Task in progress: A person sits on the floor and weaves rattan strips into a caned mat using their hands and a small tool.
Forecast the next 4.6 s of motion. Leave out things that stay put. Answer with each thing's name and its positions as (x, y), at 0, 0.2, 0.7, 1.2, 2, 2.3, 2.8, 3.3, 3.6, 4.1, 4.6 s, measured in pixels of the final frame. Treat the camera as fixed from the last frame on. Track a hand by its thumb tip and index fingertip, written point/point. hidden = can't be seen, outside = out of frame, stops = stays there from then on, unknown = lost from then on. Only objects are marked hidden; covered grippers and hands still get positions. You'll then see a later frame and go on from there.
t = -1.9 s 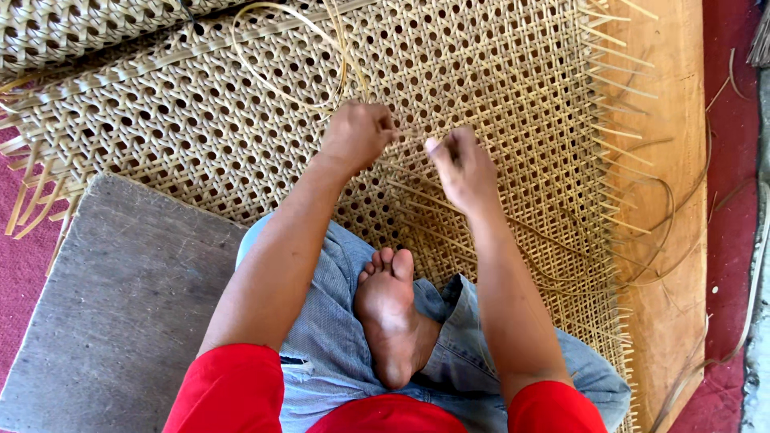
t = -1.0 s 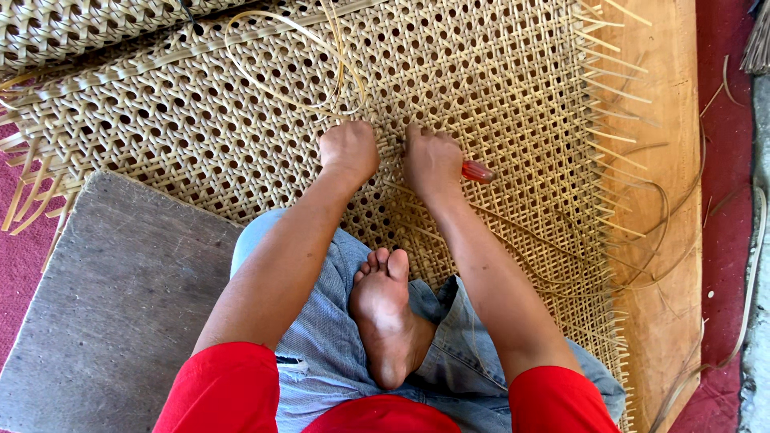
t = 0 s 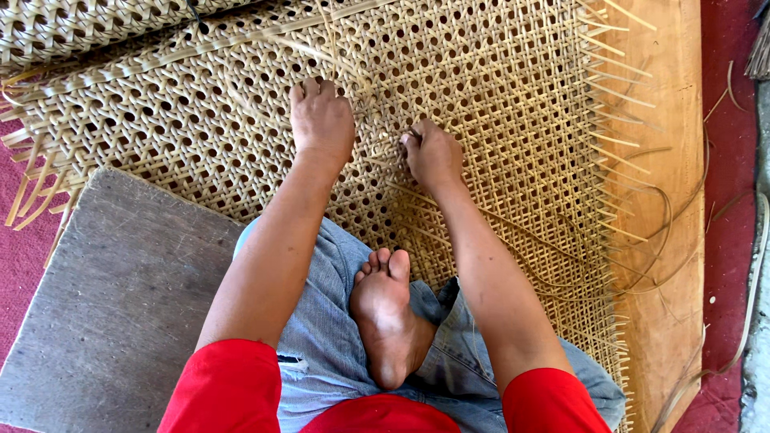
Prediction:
small red-handled weaving tool: (416, 136) (470, 144) (574, 208) (578, 217) (585, 232) (625, 290) (448, 195) (442, 159) (456, 157) (484, 171) (434, 157)
long thin rattan strip: (307, 51) (277, 52) (460, 169) (412, 148) (480, 182) (539, 219) (411, 187) (370, 119) (356, 117) (357, 112) (377, 108)
left hand: (342, 136)/(338, 116) (320, 125)/(300, 120) (337, 113)/(342, 119) (361, 85)/(357, 88) (382, 139)/(387, 128) (456, 204)/(457, 188) (403, 194)/(397, 187) (405, 162)/(399, 166) (404, 163)/(390, 164) (384, 162)/(380, 164) (397, 163)/(399, 167)
right hand: (409, 139)/(410, 144) (451, 152)/(450, 151) (552, 202)/(553, 208) (428, 157)/(435, 155) (565, 224)/(566, 236) (612, 254)/(610, 249) (428, 197)/(429, 192) (421, 166)/(423, 168) (440, 153)/(447, 173) (427, 154)/(430, 154) (426, 160)/(435, 162)

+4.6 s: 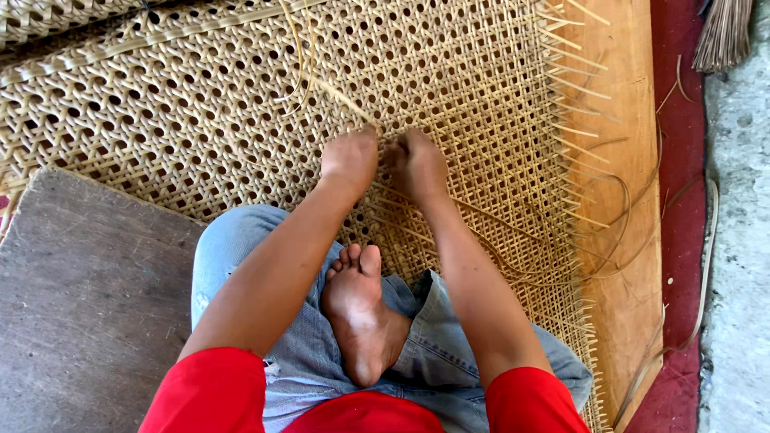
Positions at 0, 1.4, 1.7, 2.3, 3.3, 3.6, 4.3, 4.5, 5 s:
small red-handled weaving tool: (402, 149) (471, 167) (421, 154) (496, 186) (433, 157) (437, 161) (493, 186) (487, 179) (440, 164)
long thin rattan strip: (343, 100) (347, 107) (351, 109) (436, 167) (359, 96) stops
left hand: (365, 155)/(368, 160) (371, 166)/(362, 170) (385, 164)/(378, 166) (358, 153)/(361, 148) (390, 174)/(388, 173) (391, 172)/(391, 174) (390, 174)/(390, 175) (390, 174)/(390, 174) (407, 167)/(406, 165)
right hand: (394, 152)/(403, 154) (418, 152)/(419, 151) (410, 166)/(423, 160) (477, 186)/(482, 193) (418, 166)/(430, 173) (423, 166)/(440, 172) stops

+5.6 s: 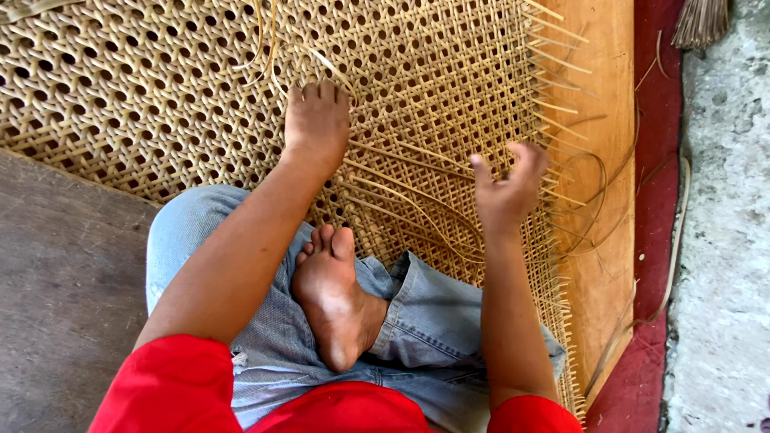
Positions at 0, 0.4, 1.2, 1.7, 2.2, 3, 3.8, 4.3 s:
small red-handled weaving tool: (417, 144) (419, 148) (582, 280) (533, 212) (434, 164) (451, 189) (482, 192) (437, 156)
long thin rattan strip: (331, 67) (379, 150) (492, 187) (456, 184) (389, 86) (366, 97) (372, 94) (389, 90)
left hand: (330, 129)/(338, 111) (360, 87)/(357, 91) (372, 142)/(401, 122) (414, 159)/(362, 171) (402, 170)/(398, 155) (394, 156)/(384, 157) (386, 160)/(377, 160) (392, 154)/(390, 156)
right hand: (478, 152)/(508, 152) (406, 149)/(415, 158) (590, 234)/(590, 254) (508, 209)/(510, 210) (419, 169)/(418, 170) (446, 163)/(439, 147) (427, 165)/(436, 174) (428, 158)/(437, 163)

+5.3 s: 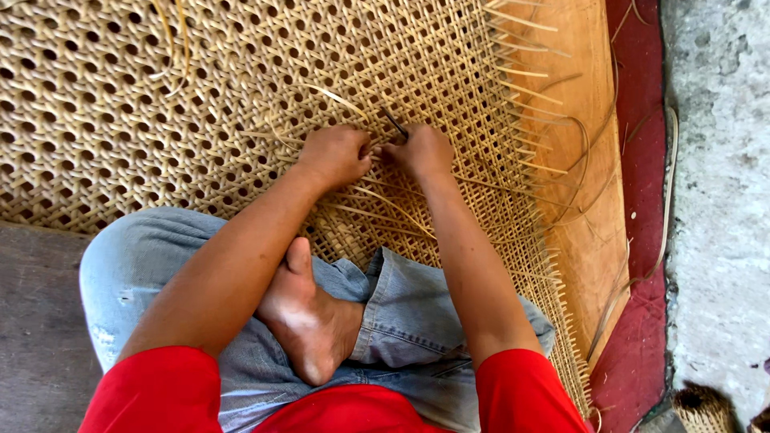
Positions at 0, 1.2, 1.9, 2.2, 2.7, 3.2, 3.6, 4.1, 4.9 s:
small red-handled weaving tool: (398, 127) (414, 140) (504, 173) (472, 167) (414, 155) (493, 181) (527, 222) (457, 183) (437, 179)
long thin rattan strip: (333, 97) (345, 79) (434, 157) (433, 158) (390, 141) (433, 155) (477, 202) (434, 183) (403, 178)
left hand: (372, 157)/(361, 157) (373, 146)/(369, 151) (347, 149)/(352, 144) (374, 137)/(374, 133) (365, 143)/(360, 135) (369, 143)/(360, 137) (418, 214)/(446, 178) (412, 197)/(402, 205) (399, 162)/(387, 163)
right hand: (388, 147)/(399, 157) (402, 150)/(408, 137) (490, 170)/(491, 181) (487, 151)/(511, 146) (415, 164)/(428, 161) (489, 181)/(494, 186) (501, 219)/(503, 216) (446, 184)/(446, 176) (423, 185)/(428, 180)

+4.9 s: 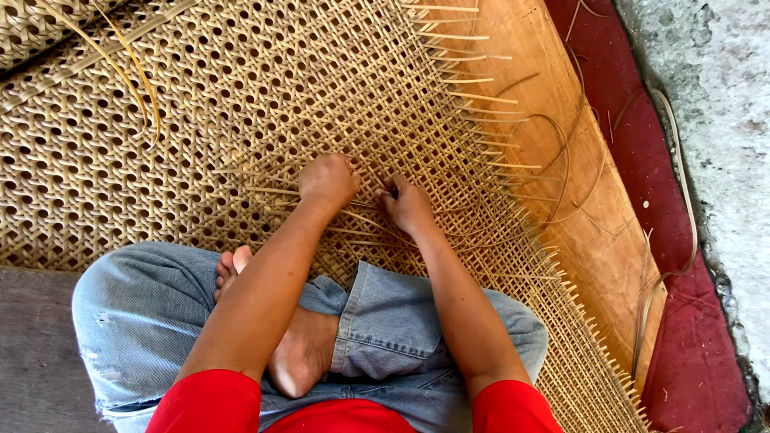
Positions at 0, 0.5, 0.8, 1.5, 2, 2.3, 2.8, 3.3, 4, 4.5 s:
small red-handled weaving tool: (392, 189) (446, 197) (441, 186) (388, 179) (397, 167) (399, 163) (421, 171) (445, 185) (441, 187) (464, 195)
long thin rattan strip: (361, 192) (371, 185) (367, 183) (332, 132) (330, 154) (305, 161) (316, 165) (328, 163) (322, 164) (320, 165)
left hand: (355, 179)/(345, 182) (360, 181)/(350, 182) (353, 181)/(346, 182) (356, 176)/(352, 160) (371, 179)/(370, 181) (368, 174)/(364, 183) (379, 184)/(368, 194) (382, 183)/(371, 197) (374, 184)/(372, 191) (369, 184)/(368, 195)
right hand: (379, 195)/(385, 191) (385, 173)/(400, 181) (388, 176)/(396, 180) (384, 180)/(393, 179) (391, 181)/(393, 182) (390, 174)/(400, 182) (409, 167)/(418, 174) (414, 167)/(426, 175) (408, 177)/(410, 176) (411, 177)/(418, 172)

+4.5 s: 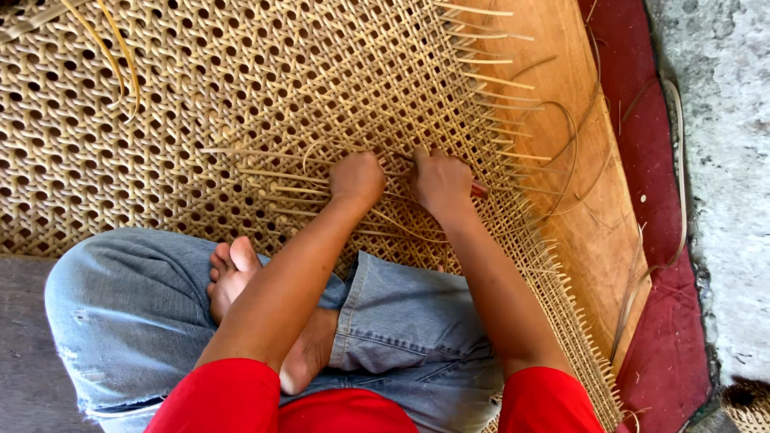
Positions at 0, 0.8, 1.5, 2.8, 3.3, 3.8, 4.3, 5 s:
small red-handled weaving tool: (472, 188) (403, 153) (573, 223) hidden hidden hidden hidden hidden
long thin rattan strip: (318, 144) (316, 129) (455, 183) (455, 170) stops
left hand: (372, 171)/(370, 182) (373, 169)/(372, 173) (368, 163)/(363, 155) (67, 226)/(50, 208) (97, 292)/(29, 246) (74, 265)/(44, 236) (141, 367)/(115, 334) (162, 376)/(142, 350)
right hand: (417, 165)/(424, 159) (397, 166)/(408, 166) (564, 227)/(564, 230) (348, 236)/(348, 219) (338, 245)/(348, 219) (334, 247)/(345, 219) (336, 236)/(344, 209) (333, 238)/(343, 216)

